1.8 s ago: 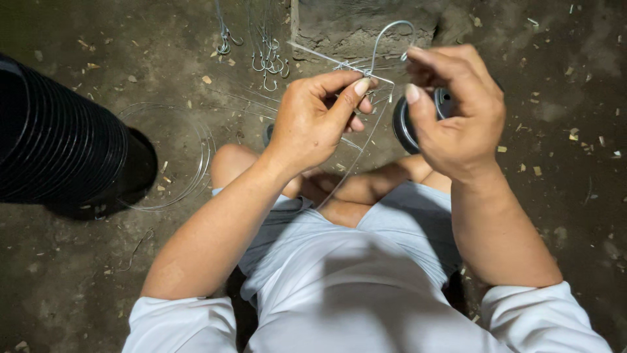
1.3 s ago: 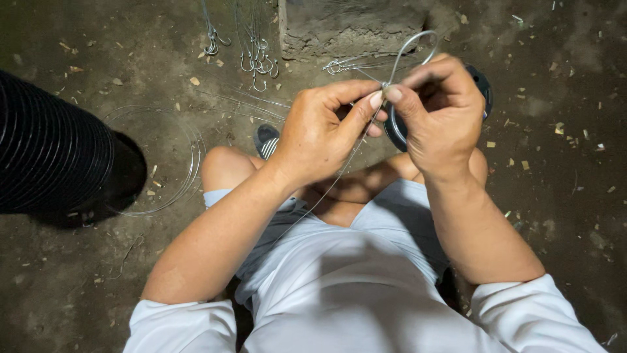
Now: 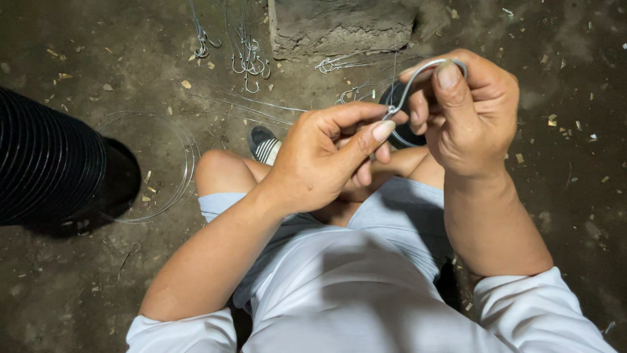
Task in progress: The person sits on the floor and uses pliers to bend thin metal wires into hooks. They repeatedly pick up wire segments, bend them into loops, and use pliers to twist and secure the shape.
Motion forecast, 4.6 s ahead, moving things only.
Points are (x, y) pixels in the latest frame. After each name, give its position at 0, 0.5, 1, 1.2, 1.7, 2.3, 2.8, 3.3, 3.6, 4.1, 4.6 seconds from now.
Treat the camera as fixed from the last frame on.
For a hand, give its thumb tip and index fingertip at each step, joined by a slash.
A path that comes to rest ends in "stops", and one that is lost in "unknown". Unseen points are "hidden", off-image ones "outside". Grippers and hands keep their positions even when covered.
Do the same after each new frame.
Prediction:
curved metal hook: (419, 71) (427, 77) (428, 80) (425, 81) (421, 64) (391, 58) (367, 70) (348, 108) (345, 125) (390, 154) (372, 134)
long thin wire: (390, 114) (391, 115) (389, 113) (389, 115) (373, 96) (344, 93) (334, 96) (232, 157) (227, 159) (349, 139) (235, 175)
left hand: (383, 132)/(401, 123) (387, 134)/(398, 123) (386, 135)/(399, 127) (387, 135)/(395, 127) (372, 122)/(378, 117) (337, 102)/(339, 86) (331, 107)/(331, 90) (331, 133)/(338, 112) (330, 145)/(336, 127) (341, 165)/(348, 147) (332, 149)/(334, 137)
right hand: (451, 70)/(417, 86) (461, 81)/(420, 94) (473, 84)/(421, 99) (469, 81)/(419, 99) (484, 94)/(418, 75) (360, 112)/(353, 96) (328, 153)/(349, 106) (375, 117)/(357, 100) (375, 117)/(355, 104) (355, 120)/(358, 116) (356, 151)/(344, 147)

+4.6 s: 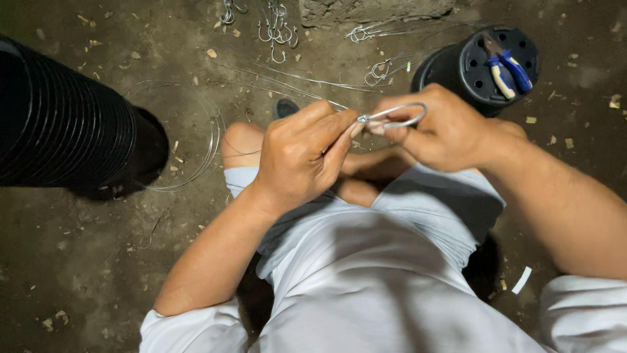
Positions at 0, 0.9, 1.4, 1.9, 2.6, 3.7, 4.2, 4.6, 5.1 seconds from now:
curved metal hook: (402, 111) (384, 97) (399, 126) (379, 105) (371, 88) (391, 125) (376, 143) (369, 146) (368, 149)
long thin wire: (250, 153) (348, 116) (364, 124) (344, 123) (344, 120) (354, 138) (341, 140) stops
left hand: (355, 127)/(357, 114) (347, 124)/(349, 116) (358, 147)/(366, 136) (338, 132)/(341, 120) (339, 133)/(344, 116) (351, 152)/(352, 139) (336, 153)/(338, 133) (338, 154)/(338, 144) (340, 153)/(347, 169)
right hand: (381, 128)/(368, 124) (389, 130)/(381, 111) (373, 88)/(372, 82) (363, 131)/(358, 125) (369, 117)/(368, 106) (362, 123)/(356, 119) (374, 130)/(365, 145) (369, 138)/(358, 145) (376, 143)/(366, 143)

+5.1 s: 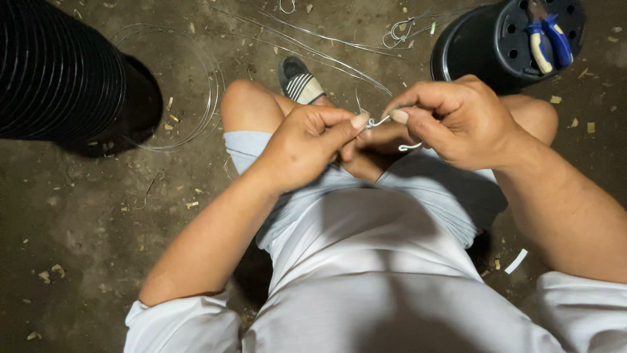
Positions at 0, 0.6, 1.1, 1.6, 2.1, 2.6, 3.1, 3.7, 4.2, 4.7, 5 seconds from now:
curved metal hook: (394, 122) (395, 121) (394, 127) (397, 121) (397, 124) (399, 127) (411, 131) (398, 113) (356, 114) (301, 126) (299, 124)
long thin wire: (360, 110) (241, 147) (232, 167) (252, 147) (249, 151) (372, 105) (223, 107) (363, 79) (304, 35) (276, 56) (284, 50)
blue and cream handled pliers: (545, 31) (545, 31) (545, 31) (545, 31) (545, 31) (545, 31) (545, 31) (545, 31) (545, 31) (540, 32) (528, 18)
left hand: (363, 124)/(367, 142) (359, 133)/(365, 105) (363, 140)/(367, 126) (374, 132)/(368, 108) (369, 133)/(367, 113) (377, 116)/(369, 141) (399, 104)/(364, 133) (392, 102)/(399, 97) (344, 90)/(356, 95) (318, 105)/(321, 97) (316, 101)/(317, 90)
right hand: (405, 116)/(392, 113) (405, 115)/(393, 117) (407, 121)/(396, 119) (401, 113)/(390, 121) (404, 117)/(388, 123) (413, 120)/(400, 122) (416, 126)/(411, 121) (402, 108)/(403, 97) (492, 53)/(517, 30) (537, 61)/(567, 39) (539, 37)/(536, 41)

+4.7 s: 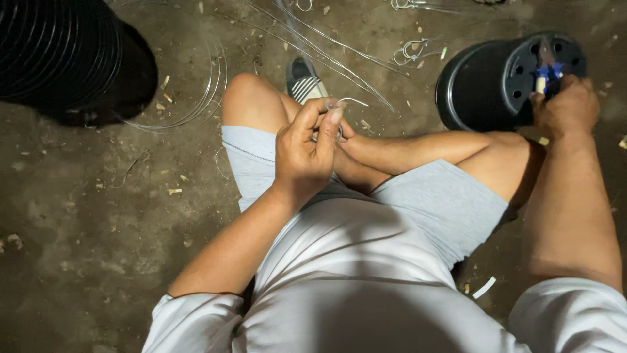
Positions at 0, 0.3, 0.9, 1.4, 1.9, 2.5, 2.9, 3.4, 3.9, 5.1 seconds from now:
curved metal hook: (317, 132) (317, 130) (330, 117) (331, 118) (328, 117) (331, 141) (320, 127) (337, 160) (338, 130) (341, 143)
long thin wire: (304, 54) (316, 51) (326, 58) (324, 60) (332, 62) (364, 72) (372, 66) (382, 71) (385, 64) (375, 78)
blue and cream handled pliers: (547, 74) (547, 60) (413, 151) (406, 147) (408, 151) (420, 172) (401, 168) (402, 164) (413, 152) (424, 159)
left hand: (339, 113)/(342, 105) (341, 111)/(343, 98) (345, 113)/(342, 98) (344, 117)/(339, 104) (340, 119)/(333, 110) (338, 143)/(342, 145) (324, 129)/(321, 121) (323, 122)/(339, 145) (328, 122)/(324, 101) (368, 147)/(359, 134)
right hand: (535, 100)/(566, 84) (548, 79)/(543, 82) (404, 164)/(404, 155) (398, 160)/(403, 156) (402, 163)/(415, 164) (418, 185)/(421, 180) (406, 178)/(423, 181) (406, 170)/(418, 171) (415, 163)/(429, 160) (424, 169)/(435, 169)

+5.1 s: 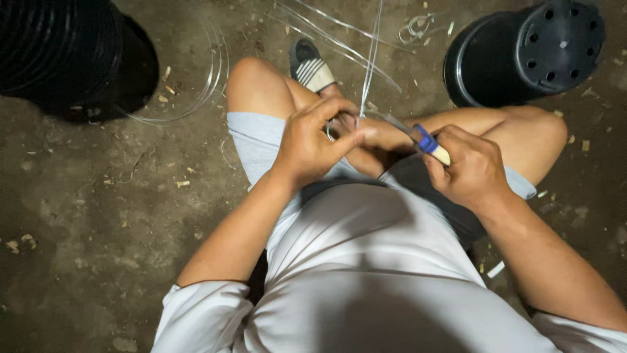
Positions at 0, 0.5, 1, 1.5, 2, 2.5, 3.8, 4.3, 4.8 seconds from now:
curved metal hook: (338, 127) (341, 110) (342, 146) (337, 139) (333, 131) (347, 120) (347, 114) (354, 104) (350, 149)
long thin wire: (372, 57) (412, 61) (385, 58) (394, 49) (384, 55) (368, 49) (413, 55) (369, 47) (410, 59)
blue and cream handled pliers: (425, 141) (412, 143) (412, 137) (404, 132) (419, 144) (410, 134) (408, 122) (413, 129) (422, 144)
left hand: (367, 131)/(357, 118) (346, 112)/(348, 116) (343, 110)/(356, 127) (350, 118)/(336, 85) (353, 128)/(362, 143) (358, 120)/(340, 106) (358, 126)/(336, 83) (356, 112)/(349, 109) (369, 128)/(378, 143)
right hand: (425, 152)/(436, 152) (415, 154)/(426, 149) (412, 142)/(423, 143) (409, 143)/(425, 141) (420, 152)/(427, 148) (410, 144)/(417, 136) (416, 134)/(428, 131) (416, 142)/(431, 140) (417, 150)/(422, 148)

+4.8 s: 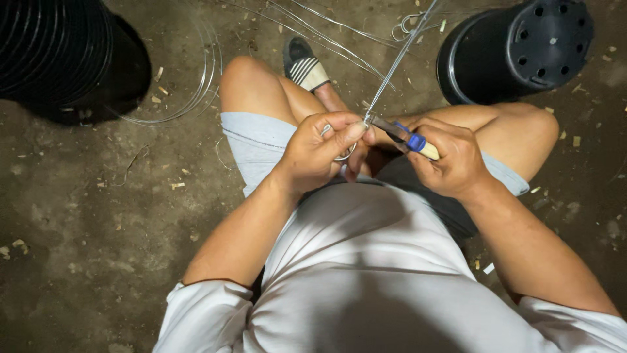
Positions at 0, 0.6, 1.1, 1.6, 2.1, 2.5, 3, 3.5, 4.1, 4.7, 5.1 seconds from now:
curved metal hook: (343, 147) (355, 113) (357, 116) (355, 144) (358, 152) (362, 116) (359, 145) (363, 114) (360, 108) (359, 112) (352, 150)
long thin wire: (400, 57) (391, 55) (425, 60) (407, 57) (411, 55) (408, 47) (424, 46) (431, 44) (418, 45) (415, 49) (415, 50)
blue and cream handled pliers: (413, 141) (405, 136) (406, 138) (408, 139) (409, 138) (407, 137) (413, 137) (411, 140) (401, 140) stops
left hand: (361, 126)/(371, 141) (358, 118)/(353, 121) (346, 111)/(362, 133) (346, 109)/(364, 131) (346, 108)/(364, 130) (352, 109)/(367, 131) (346, 106)/(362, 130) (352, 111)/(368, 132) (354, 108)/(365, 129) (352, 110)/(365, 133) (348, 104)/(362, 131)
right hand: (409, 148)/(414, 146) (405, 143)/(416, 140) (409, 144)/(415, 140) (412, 142)/(415, 138) (415, 140)/(418, 138) (402, 145)/(401, 137) (414, 144)/(417, 142) (396, 150)/(396, 134) (387, 153)/(385, 132) (386, 156)/(385, 142) (391, 154)/(391, 139)

